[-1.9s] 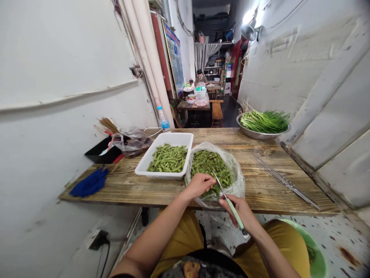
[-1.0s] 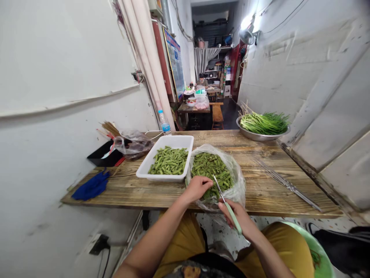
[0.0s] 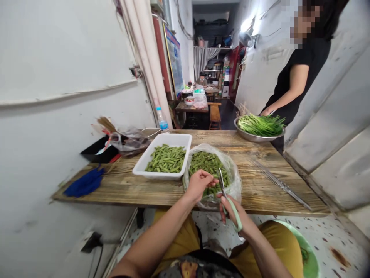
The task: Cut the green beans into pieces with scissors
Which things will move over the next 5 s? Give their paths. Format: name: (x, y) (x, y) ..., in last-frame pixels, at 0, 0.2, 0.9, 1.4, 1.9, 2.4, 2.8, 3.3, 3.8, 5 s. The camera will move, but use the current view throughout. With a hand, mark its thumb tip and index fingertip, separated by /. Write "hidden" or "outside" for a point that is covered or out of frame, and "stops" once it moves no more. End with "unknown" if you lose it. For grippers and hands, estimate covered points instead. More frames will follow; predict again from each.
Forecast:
left hand: (215, 176)/(209, 177) (216, 179)/(211, 180) (177, 159)/(176, 157) (210, 192)/(211, 186) (205, 171)/(206, 172) (210, 180)/(209, 179) (213, 182)/(213, 180) (208, 172)/(208, 173) (210, 177)/(210, 181) (200, 168)/(201, 172)

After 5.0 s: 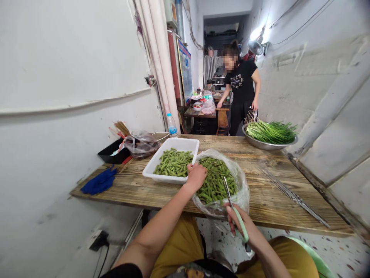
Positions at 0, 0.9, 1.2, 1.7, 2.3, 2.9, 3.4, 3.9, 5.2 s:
left hand: (208, 174)/(208, 177) (219, 177)/(214, 178) (223, 182)/(219, 185) (202, 180)/(206, 178) (220, 189)/(222, 194) (219, 179)/(214, 180) (215, 177)/(211, 181) (208, 190)/(214, 192) (221, 189)/(221, 190)

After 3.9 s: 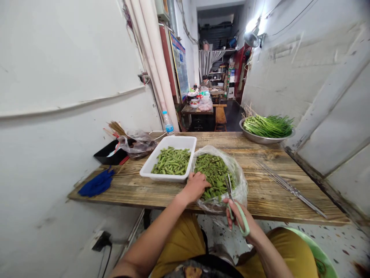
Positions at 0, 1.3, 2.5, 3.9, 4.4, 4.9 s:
left hand: (206, 186)/(212, 188) (218, 185)/(219, 186) (190, 161)/(188, 159) (220, 178)/(216, 178) (202, 168)/(202, 169) (217, 175)/(216, 174)
right hand: (229, 200)/(225, 206) (221, 203)/(222, 206) (224, 200)/(224, 204) (227, 199)/(221, 204) (223, 202)/(222, 206) (229, 201)/(228, 210)

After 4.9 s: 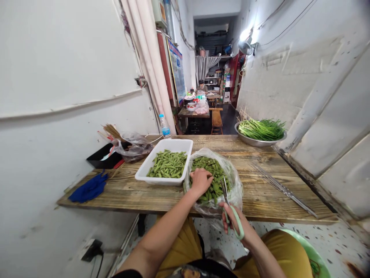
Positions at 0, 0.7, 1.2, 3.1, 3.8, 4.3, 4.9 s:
scissors with pale green handles: (229, 207) (226, 206) (227, 204) (239, 213) (254, 207) (254, 209) (240, 201)
clear plastic bag of green beans: (213, 180) (213, 180) (213, 180) (211, 178) (220, 176) (215, 183) (212, 182)
left hand: (214, 177)/(213, 177) (215, 183)/(216, 184) (217, 179)/(213, 179) (203, 196)/(209, 192) (210, 171)/(215, 171) (207, 220)/(211, 212) (209, 205)/(214, 203)
right hand: (224, 203)/(224, 212) (218, 206)/(219, 208) (221, 200)/(221, 211) (228, 206)/(235, 207) (247, 201)/(244, 202) (242, 208)/(245, 199) (233, 194)/(231, 195)

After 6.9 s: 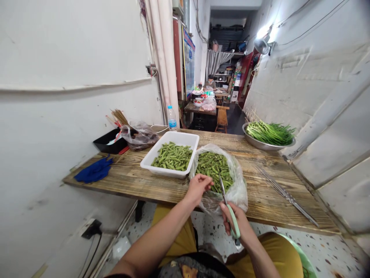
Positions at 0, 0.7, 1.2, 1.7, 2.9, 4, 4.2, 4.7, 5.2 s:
left hand: (211, 178)/(209, 179) (215, 170)/(216, 172) (222, 181)/(220, 181) (222, 179)/(219, 180) (193, 155)/(193, 151) (222, 181)/(221, 181) (222, 175)/(218, 173) (223, 178)/(218, 179) (201, 163)/(200, 162)
right hand: (221, 204)/(221, 209) (226, 204)/(223, 207) (224, 203)/(222, 201) (223, 204)/(221, 203) (229, 198)/(224, 201) (223, 203)/(221, 203) (228, 200)/(221, 201) (226, 200)/(223, 207) (225, 201)/(222, 203)

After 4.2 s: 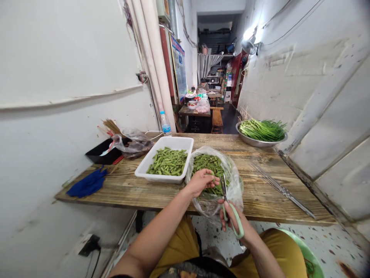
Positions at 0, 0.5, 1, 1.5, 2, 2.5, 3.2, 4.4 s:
green bean pod: (216, 181) (217, 188) hidden hidden hidden hidden hidden hidden
left hand: (217, 176)/(213, 175) (218, 180)/(213, 181) (196, 166)/(195, 165) (214, 177)/(216, 180) (217, 179)/(217, 179) (215, 177)/(213, 178) (219, 179)/(213, 182) (215, 178)/(216, 179)
right hand: (224, 202)/(218, 202) (222, 202)/(220, 209) (222, 203)/(219, 204) (229, 201)/(224, 205) (221, 203)/(222, 213) (220, 203)/(219, 206) (221, 201)/(222, 211) (220, 205)/(218, 206)

